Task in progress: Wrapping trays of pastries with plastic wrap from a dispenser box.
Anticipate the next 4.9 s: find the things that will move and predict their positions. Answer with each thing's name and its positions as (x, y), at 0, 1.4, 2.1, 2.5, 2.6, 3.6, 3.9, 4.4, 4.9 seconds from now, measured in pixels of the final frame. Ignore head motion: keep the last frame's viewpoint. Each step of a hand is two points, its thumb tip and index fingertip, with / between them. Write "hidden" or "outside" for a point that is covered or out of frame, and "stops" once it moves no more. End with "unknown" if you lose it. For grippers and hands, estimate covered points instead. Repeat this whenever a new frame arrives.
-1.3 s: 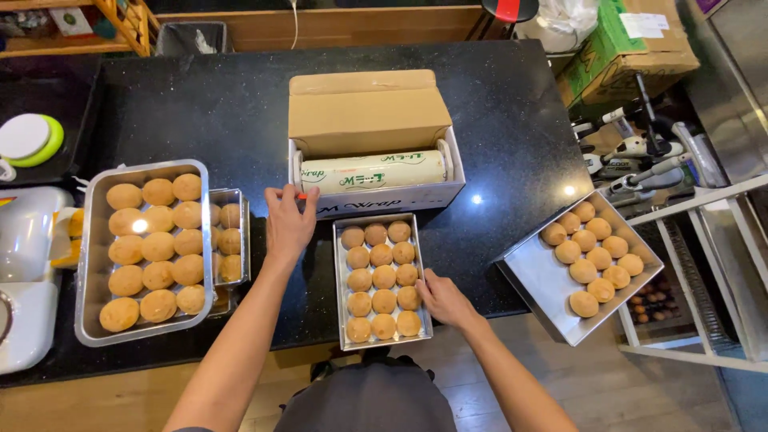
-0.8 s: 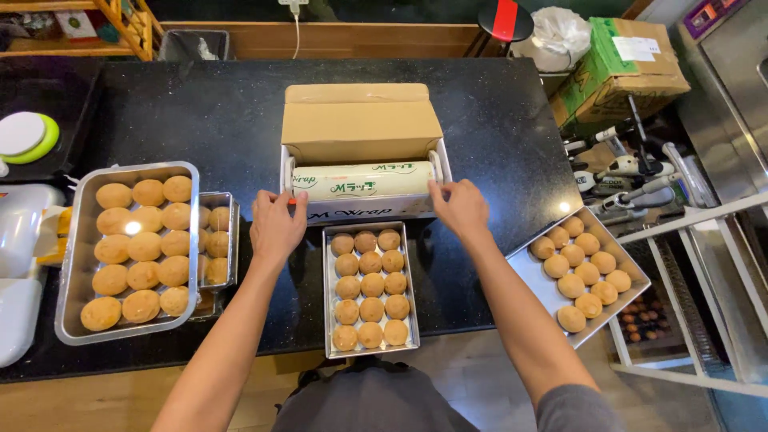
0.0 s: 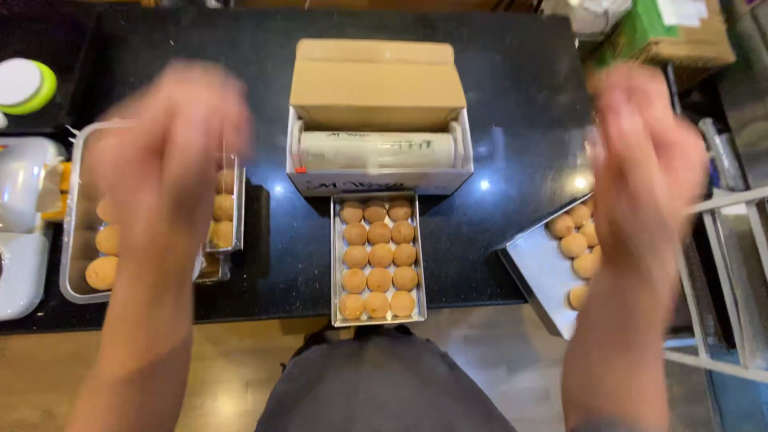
sheet of clear plastic wrap: (396, 138) (374, 273) (369, 278) (366, 274) (366, 273) (369, 279) (367, 284) (367, 273) (376, 273)
small red slide cutter: (300, 170) (300, 170) (438, 193) (443, 174) stops
left hand: (200, 107)/(228, 136) (313, 230)/(317, 228) (303, 212)/(307, 215) (319, 212)/(319, 219) (320, 212)/(319, 218) (307, 212)/(312, 227) (305, 224)/(311, 237) (316, 253)/(317, 245) (318, 242)/(319, 258)
right hand: (619, 112)/(597, 141) (393, 216)/(395, 210) (432, 200)/(440, 200) (417, 216)/(412, 212) (416, 214)/(412, 211) (421, 210)/(420, 217) (411, 220)/(416, 227) (421, 239)/(417, 232) (425, 231)/(424, 247)

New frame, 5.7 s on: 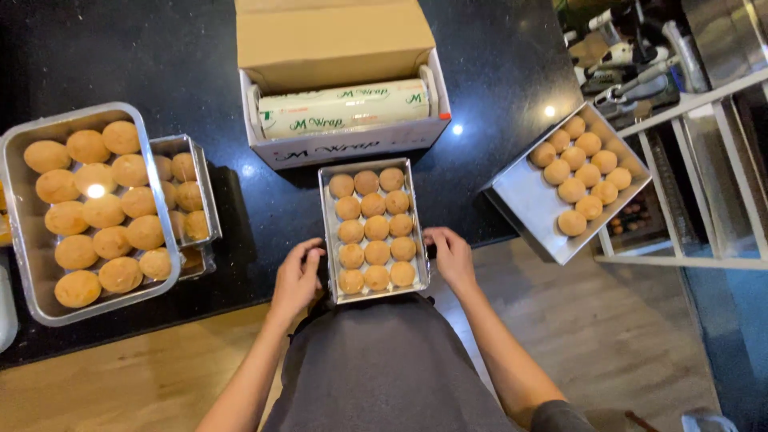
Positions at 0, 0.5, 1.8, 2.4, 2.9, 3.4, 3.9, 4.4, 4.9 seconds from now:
metal tray with fifteen pastries: (373, 230) (373, 230) (419, 258) (438, 213) (425, 223) (419, 223) (412, 221) stops
sheet of clear plastic wrap: (373, 230) (415, 216) (403, 241) (403, 217) (383, 226) (384, 228) (382, 227) (385, 226) (389, 218)
left hand: (314, 252)/(314, 237) (370, 274)/(373, 281) (359, 280)/(359, 291) (360, 255)/(367, 261) (335, 241)/(341, 237) (332, 236)/(337, 234) (334, 232)/(339, 231) (347, 229)/(338, 216) (352, 189)/(333, 169)
right hand: (437, 230)/(427, 232) (479, 257)/(469, 263) (446, 260)/(446, 274) (454, 208)/(448, 220) (436, 197)/(425, 203) (432, 191)/(426, 206) (427, 193)/(427, 204) (422, 194)/(423, 189) (430, 172)/(425, 154)

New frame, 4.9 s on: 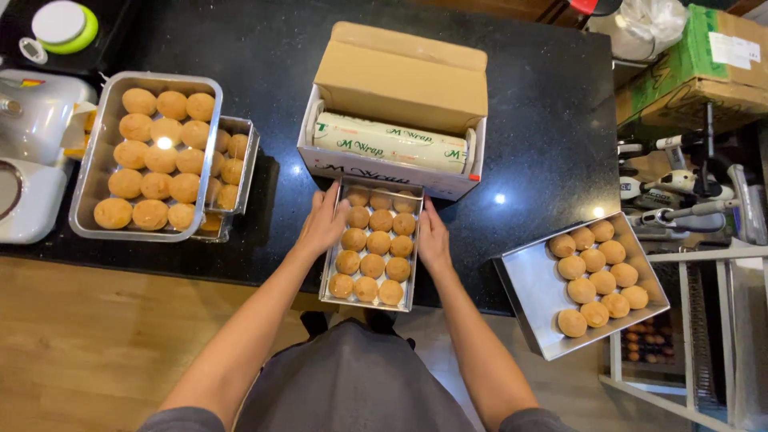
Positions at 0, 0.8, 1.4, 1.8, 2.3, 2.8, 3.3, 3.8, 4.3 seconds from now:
metal tray with fifteen pastries: (373, 245) (354, 296) (116, 265) (95, 255) (115, 218) stops
partly filled metal tray of pastries: (583, 284) (583, 284) (583, 284) (583, 284) (583, 284) (585, 327) (445, 323) (387, 311) (412, 328)
sheet of clear plastic wrap: (373, 245) (359, 292) (154, 238) (129, 236) (121, 223) stops
left hand: (345, 206)/(335, 183) (314, 332)/(314, 310) (225, 300)/(203, 280) (233, 284)/(204, 277) (263, 267)/(245, 250) (342, 194)/(320, 176) (367, 182)/(344, 161) (358, 174)/(337, 168) (358, 174)/(339, 167)
right hand: (424, 213)/(426, 195) (410, 301)/(414, 278) (258, 178)/(251, 157) (207, 158)/(211, 153) (522, 279)/(530, 279) (584, 376)/(590, 386) (489, 353)/(493, 347) (434, 292)/(451, 294) (452, 267)/(474, 262)

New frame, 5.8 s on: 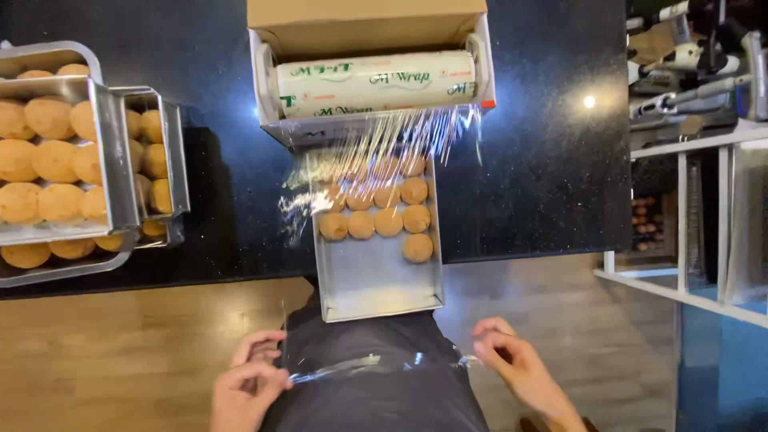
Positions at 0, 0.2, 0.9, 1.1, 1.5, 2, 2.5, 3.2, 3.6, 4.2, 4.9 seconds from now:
sheet of clear plastic wrap: (379, 246) (384, 247) (383, 252) (387, 254) (397, 214) (387, 187) (364, 172) (368, 189) stops
small red slide cutter: (487, 104) (487, 104) (487, 104) (487, 104) (522, 90) outside stops
left hand: (287, 376)/(285, 382) (308, 364)/(307, 369) (321, 307)/(323, 310) (289, 223)/(285, 224) (491, 122)/(496, 117) (336, 102)/(332, 96) (346, 92)/(353, 79) (312, 117)/(307, 127) (302, 113)/(305, 124) (294, 135)/(293, 134) (299, 150)/(297, 158)
right hand: (478, 350)/(486, 363) (469, 334)/(476, 349) (448, 279)/(444, 286) (472, 213)/(458, 212) (479, 139)/(467, 139) (457, 121)/(447, 121) (452, 115)/(435, 120) (423, 114)/(426, 119) (426, 111)/(429, 125) (417, 132)/(414, 127) (425, 129)/(427, 146)

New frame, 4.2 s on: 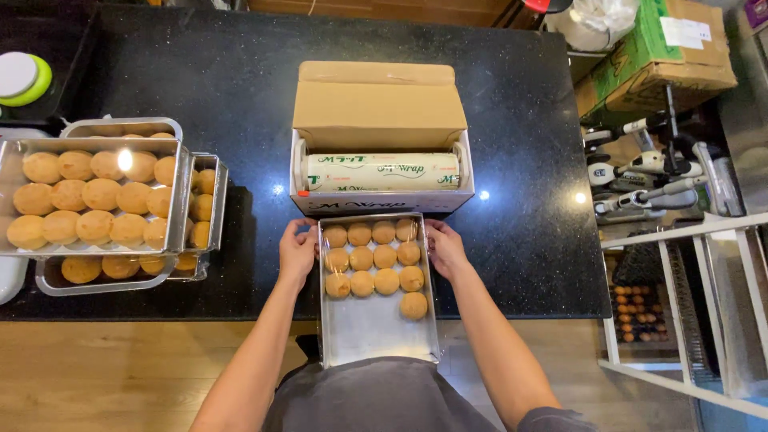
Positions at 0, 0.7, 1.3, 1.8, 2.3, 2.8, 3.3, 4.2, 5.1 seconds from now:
partly filled metal tray of pastries: (377, 289) (377, 289) (385, 286) (382, 288) (382, 293) (371, 282) (357, 267) (356, 250) (357, 253)
sheet of clear plastic wrap: (377, 289) (381, 288) (386, 284) (383, 286) (382, 291) (371, 282) (359, 273) (346, 264) (349, 266)
left hand: (317, 228)/(316, 226) (320, 243)/(318, 249) (330, 239)/(323, 247) (323, 243)/(321, 252) (319, 251)/(316, 256) (308, 299)/(314, 285) (296, 341)/(307, 350) (289, 305)/(298, 319) (303, 299)/(308, 311)
right hand: (425, 227)/(422, 223) (433, 227)/(434, 241) (438, 226)/(435, 239) (434, 223)/(431, 233) (430, 227)/(430, 229) (434, 268)/(422, 253) (429, 324)/(417, 332) (417, 298)/(412, 308) (443, 310)/(415, 310)

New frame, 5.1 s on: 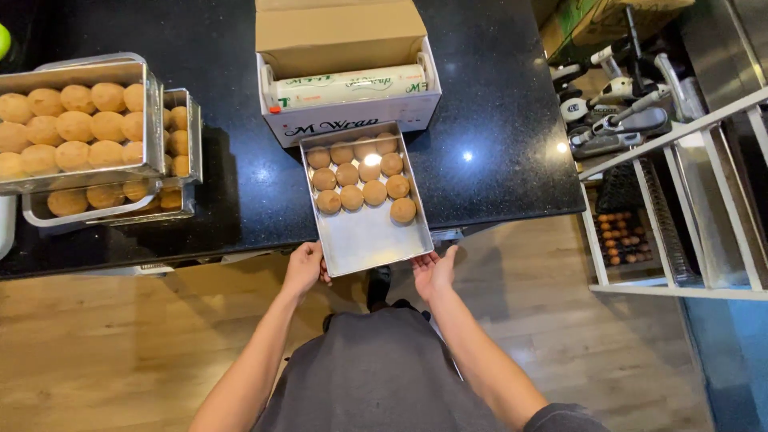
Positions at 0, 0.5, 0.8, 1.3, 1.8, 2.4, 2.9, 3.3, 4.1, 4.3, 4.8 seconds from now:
partly filled metal tray of pastries: (366, 199) (362, 194) (360, 195) (362, 197) (367, 213) (372, 215) (372, 216) (372, 217) (369, 215) (374, 216) (375, 217)
sheet of clear plastic wrap: (366, 199) (362, 194) (360, 195) (362, 197) (367, 213) (372, 215) (372, 216) (372, 217) (369, 215) (374, 216) (375, 217)
left hand: (320, 242)/(326, 254) (309, 234)/(320, 242) (309, 234)/(316, 243) (313, 234)/(317, 240) (315, 227)/(323, 235) (319, 229)/(322, 236) (317, 226)/(321, 229) (319, 222)/(318, 228) (311, 222)/(310, 214) (308, 205)/(312, 202) (315, 205)/(314, 211)
right hand: (453, 244)/(425, 248) (408, 257)/(403, 256) (406, 255)/(397, 254) (404, 254)/(398, 255) (424, 216)/(415, 224) (430, 218)/(428, 226) (430, 220)/(424, 229) (432, 219)/(424, 226) (425, 210)/(423, 208) (428, 188)/(426, 186) (418, 184)/(421, 181)

